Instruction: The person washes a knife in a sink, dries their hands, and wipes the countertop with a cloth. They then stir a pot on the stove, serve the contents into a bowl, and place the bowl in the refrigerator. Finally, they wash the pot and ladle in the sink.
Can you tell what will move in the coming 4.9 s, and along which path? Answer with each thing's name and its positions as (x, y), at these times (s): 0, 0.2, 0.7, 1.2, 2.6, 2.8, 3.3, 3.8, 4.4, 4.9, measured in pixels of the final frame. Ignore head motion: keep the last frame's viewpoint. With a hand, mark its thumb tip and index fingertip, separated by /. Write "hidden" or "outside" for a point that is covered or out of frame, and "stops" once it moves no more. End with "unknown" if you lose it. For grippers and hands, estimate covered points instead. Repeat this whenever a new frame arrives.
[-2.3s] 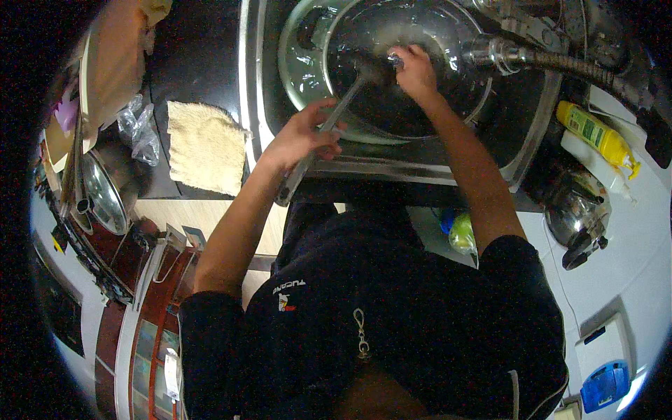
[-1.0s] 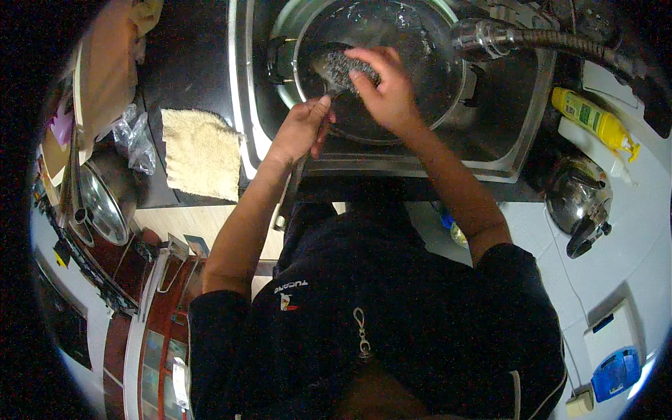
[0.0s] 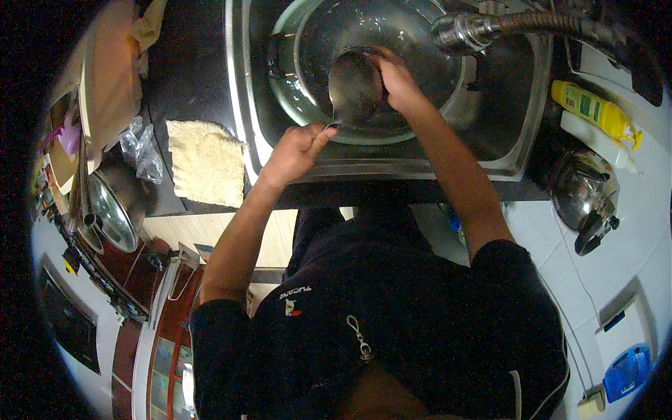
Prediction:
metal ladle: (337, 115) (325, 111) (333, 105) (333, 100) (311, 84) (311, 88) (272, 91) (254, 103) (190, 84) (185, 80)
steel wool scrubber: (372, 57) (407, 44) (368, 33) (383, 56) (396, 62) (402, 61) (390, 68) (396, 70) (391, 74) (372, 82)
left hand: (333, 129)/(319, 138) (329, 123)/(321, 140) (345, 123)/(330, 123) (344, 111)/(334, 127) (305, 118)/(299, 87) (303, 122)/(295, 90) (272, 114)/(292, 106) (264, 143)/(260, 123) (202, 112)/(189, 100) (285, 62)/(277, 54)
right hand: (370, 54)/(370, 47) (401, 54)/(410, 42) (364, 39)/(365, 25) (384, 60)/(391, 48) (394, 70)/(395, 56) (400, 65)/(404, 53) (395, 69)/(399, 55) (394, 75)/(398, 59) (388, 77)/(393, 63) (374, 94)/(370, 70)

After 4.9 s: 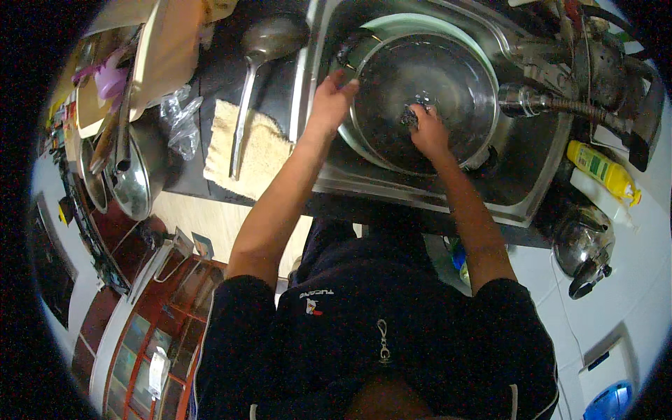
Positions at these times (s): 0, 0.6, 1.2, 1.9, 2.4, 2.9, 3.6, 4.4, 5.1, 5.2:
steel wool scrubber: (413, 115) (380, 58) (428, 46) (426, 45) (437, 39) (431, 37) (402, 73) (397, 100) (457, 130) (446, 136)
dark two-handled pot: (423, 104) (425, 93) (429, 96) (428, 94) (429, 92) (427, 94) (432, 91) (430, 100) stops
left hand: (348, 79)/(340, 69) (349, 34)/(350, 33) (358, 47)/(353, 43) (356, 50)/(349, 46) (355, 50)/(350, 44) (358, 45)/(349, 43) (357, 52)/(355, 48) (356, 58)/(356, 57) stops
right hand: (412, 127)/(414, 105) (379, 65)/(390, 53) (422, 39)/(438, 44) (423, 35)/(438, 43) (436, 34)/(435, 36) (424, 33)/(429, 36) (389, 75)/(406, 70) (396, 110)/(398, 92) (453, 139)/(449, 126) (450, 142)/(445, 128)

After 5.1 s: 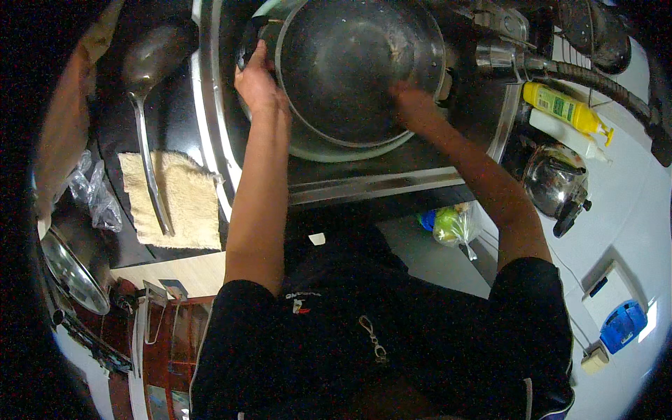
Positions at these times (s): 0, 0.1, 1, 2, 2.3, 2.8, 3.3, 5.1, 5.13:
steel wool scrubber: (399, 94) (387, 103) (388, 21) (409, 99) (309, 121) hidden hidden (280, 76) (280, 85)
dark two-handled pot: (360, 65) (361, 67) (363, 65) (363, 78) (360, 79) (362, 83) (373, 71) (369, 78) (368, 78)
left hand: (263, 44)/(262, 42) (264, 43)/(260, 43) (275, 22)/(274, 25) (272, 28)/(273, 19) (268, 37)/(266, 30) (268, 32)/(267, 26) (277, 40)/(287, 34) (260, 52)/(281, 57) (261, 52)/(283, 57)
right hand: (396, 105)/(389, 92) (393, 109)/(384, 95) (397, 39)/(383, 34) (414, 114)/(400, 97) (318, 128)/(306, 104) (338, 141)/(321, 120) (370, 40)/(390, 30) (279, 82)/(274, 65) (283, 93)/(276, 77)

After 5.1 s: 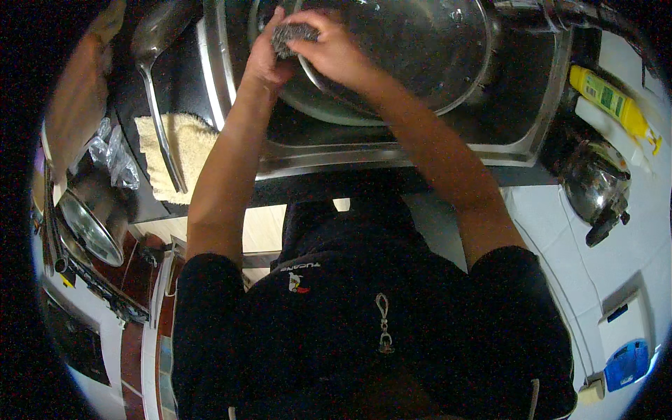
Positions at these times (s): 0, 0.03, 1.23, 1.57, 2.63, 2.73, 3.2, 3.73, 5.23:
steel wool scrubber: (293, 38) (293, 46) (317, 17) (417, 9) (352, 62) (327, 39) (367, 16) outside (420, 10)
dark two-handled pot: (394, 40) (393, 40) (388, 41) (386, 31) (386, 30) (383, 32) stops
left hand: (273, 16)/(296, 19) (274, 16)/(299, 20) (302, 33)/(313, 42) (315, 63)/(316, 51) (314, 63)/(312, 54) (314, 66)/(312, 57) (312, 72)/(313, 58) (310, 71)/(309, 64) (314, 75)/(312, 66)
right hand: (292, 44)/(286, 27) (296, 55)/(288, 39) (328, 23)/(321, 8) (416, 21)/(409, 2) (362, 69)/(351, 54) (337, 46)/(327, 32) (419, 53)/(411, 37) (396, 8)/outside (411, 18)/(408, 2)

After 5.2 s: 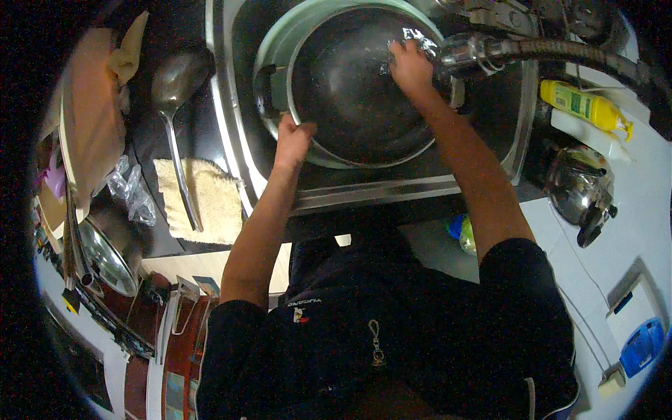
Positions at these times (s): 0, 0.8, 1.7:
steel wool scrubber: (399, 55) (412, 48) (438, 131)
dark two-handled pot: (370, 86) (371, 83) (353, 121)
left hand: (312, 125)/(310, 117) (319, 123)/(316, 113) (275, 128)/(275, 125)
right hand: (392, 63)/(388, 49) (413, 43)/(425, 44) (449, 120)/(438, 118)

